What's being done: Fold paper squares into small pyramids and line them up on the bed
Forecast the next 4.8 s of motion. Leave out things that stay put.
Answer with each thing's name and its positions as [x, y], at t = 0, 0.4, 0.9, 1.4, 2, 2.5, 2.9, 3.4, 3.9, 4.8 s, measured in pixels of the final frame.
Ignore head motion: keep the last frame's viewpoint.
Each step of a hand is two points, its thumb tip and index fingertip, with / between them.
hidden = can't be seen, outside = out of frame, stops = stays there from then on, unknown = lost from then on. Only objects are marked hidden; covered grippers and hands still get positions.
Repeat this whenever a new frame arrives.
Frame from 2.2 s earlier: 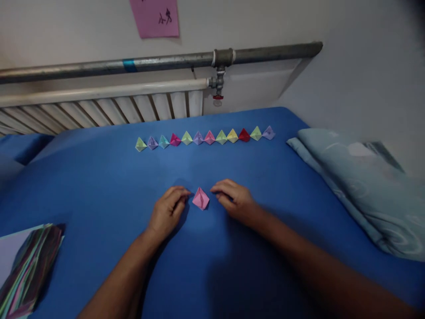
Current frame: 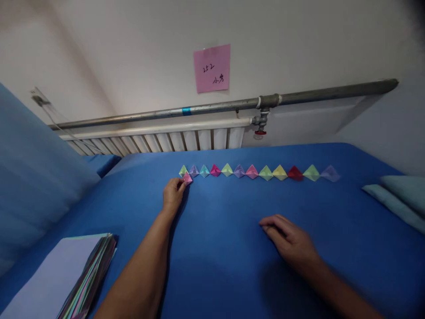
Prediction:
left hand: [185, 182]/[185, 182] [185, 182]/[185, 180] [186, 183]/[185, 180] [187, 182]/[186, 180] [186, 181]/[185, 180] [183, 182]/[184, 180] [174, 185]/[175, 184] [182, 205]/[183, 204] [186, 222]/[190, 223] [182, 222]/[186, 224]
right hand: [265, 224]/[259, 227] [266, 224]/[259, 228] [265, 224]/[258, 228] [265, 224]/[258, 228] [265, 225]/[257, 228] [265, 225]/[258, 228] [266, 225]/[257, 227] [265, 227]/[256, 228] [259, 240]/[249, 238] [193, 189]/[193, 183]

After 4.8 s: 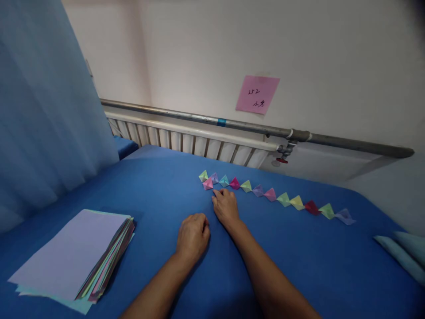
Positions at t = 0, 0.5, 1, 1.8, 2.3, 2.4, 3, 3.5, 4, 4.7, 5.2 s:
lavender paper square: [72, 253] [72, 253] [72, 253] [72, 253] [72, 253] [72, 253] [72, 253] [72, 253] [60, 251] [37, 276] outside
left hand: [203, 225]/[207, 228] [202, 226]/[207, 228] [202, 226]/[207, 227] [202, 224]/[206, 226] [199, 226]/[203, 226] [197, 228]/[201, 226] [107, 246]/[100, 238] [106, 250]/[102, 242] [87, 250]/[88, 243] [50, 259]/[57, 250] [22, 271]/[32, 275]
right hand: [214, 195]/[212, 190] [213, 194]/[213, 189] [213, 194]/[212, 189] [214, 198]/[214, 192] [223, 240]/[222, 225] [226, 255]/[224, 236] outside/[241, 309] outside/[236, 302] outside/[237, 304] outside/[240, 307] outside/[238, 305]

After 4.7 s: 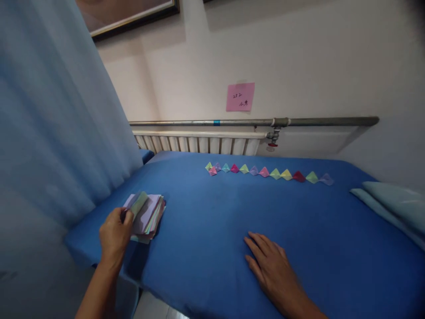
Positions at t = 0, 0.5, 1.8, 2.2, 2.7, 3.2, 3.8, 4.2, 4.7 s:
lavender paper square: [135, 207] [130, 208] [119, 212] stops
light blue paper square: hidden [150, 214] [156, 208] [150, 205] [146, 206] [119, 193] [135, 213] [133, 210] [133, 210]
pale green paper square: hidden hidden hidden [157, 209] [149, 217] stops
left hand: [132, 209]/[132, 209] [126, 209]/[127, 215] [155, 217]/[154, 214] [150, 216]/[152, 213] [139, 211]/[140, 211] [104, 206]/[106, 197] [158, 220]/[158, 215] [162, 215]/[161, 209] [162, 208]/[161, 205]

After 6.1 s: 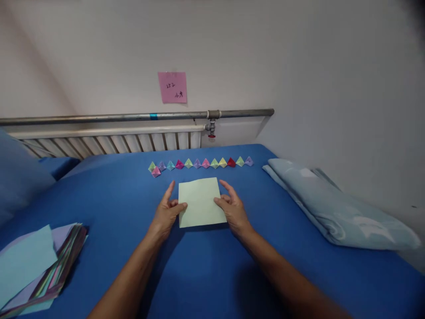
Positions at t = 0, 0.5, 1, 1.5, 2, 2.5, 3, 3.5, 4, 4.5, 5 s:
pale green paper square: [201, 202] [195, 193] [200, 211] [203, 264] [205, 257] [207, 252] [207, 251] [208, 256] [207, 263] [214, 274] [220, 305]
left hand: [190, 203]/[176, 184] [185, 205]/[184, 198] [179, 218]/[183, 218] [208, 289]/[210, 278] [201, 283]/[205, 279] [201, 274]/[198, 276] [197, 271]/[199, 263] [197, 293]/[207, 277] [210, 283]/[205, 270] [196, 275]/[199, 273] [197, 280]/[195, 288]
right hand: [214, 198]/[216, 183] [210, 207]/[206, 200] [219, 224]/[212, 225] [225, 277]/[215, 273] [228, 270]/[224, 273] [227, 266]/[229, 272] [228, 266]/[224, 264] [230, 282]/[225, 275] [226, 278]/[220, 282] [227, 274]/[224, 245] [209, 278]/[203, 261]

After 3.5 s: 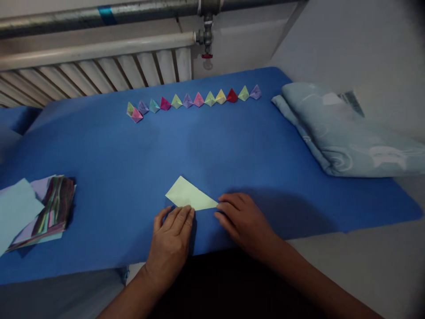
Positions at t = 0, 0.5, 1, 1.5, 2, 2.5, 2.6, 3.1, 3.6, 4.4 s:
pale green paper square: [190, 197] [188, 196] [187, 195] [197, 219] [196, 217] [197, 217] [196, 217] [196, 214] [193, 207] [193, 207]
left hand: [187, 222]/[197, 210] [200, 214]/[196, 205] [184, 210]/[188, 209] [184, 215]/[184, 219] [177, 216]/[184, 211] [185, 220]/[194, 217] [186, 222]/[195, 219] [198, 231]/[197, 222] [193, 220]/[194, 222] [189, 220]/[196, 210]
right hand: [219, 212]/[215, 207] [215, 211]/[209, 213] [215, 208]/[213, 184] [197, 212]/[191, 199] [192, 206]/[184, 199] [222, 221]/[205, 214] [226, 225]/[206, 218] [220, 213]/[212, 212] [216, 204]/[215, 206] [213, 202]/[213, 203]

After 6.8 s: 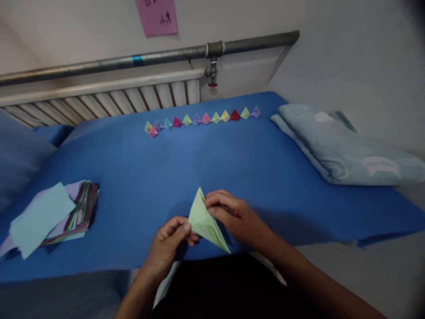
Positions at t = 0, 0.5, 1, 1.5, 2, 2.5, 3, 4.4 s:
pale green paper square: [205, 222] [211, 224] [214, 217] [207, 211] [205, 214] [207, 213] [202, 227] [199, 217]
left hand: [190, 222]/[193, 229] [197, 223]/[196, 229] [203, 216]/[201, 218] [209, 214]/[196, 196] [196, 211]/[197, 205] [192, 211]/[195, 197] [198, 213]/[196, 216] [191, 210]/[191, 206]
right hand: [211, 207]/[206, 212] [212, 216]/[210, 190] [205, 218]/[205, 213] [209, 204]/[209, 210] [211, 207]/[200, 200] [216, 209]/[206, 202] [212, 220]/[197, 216] [209, 213]/[197, 208]

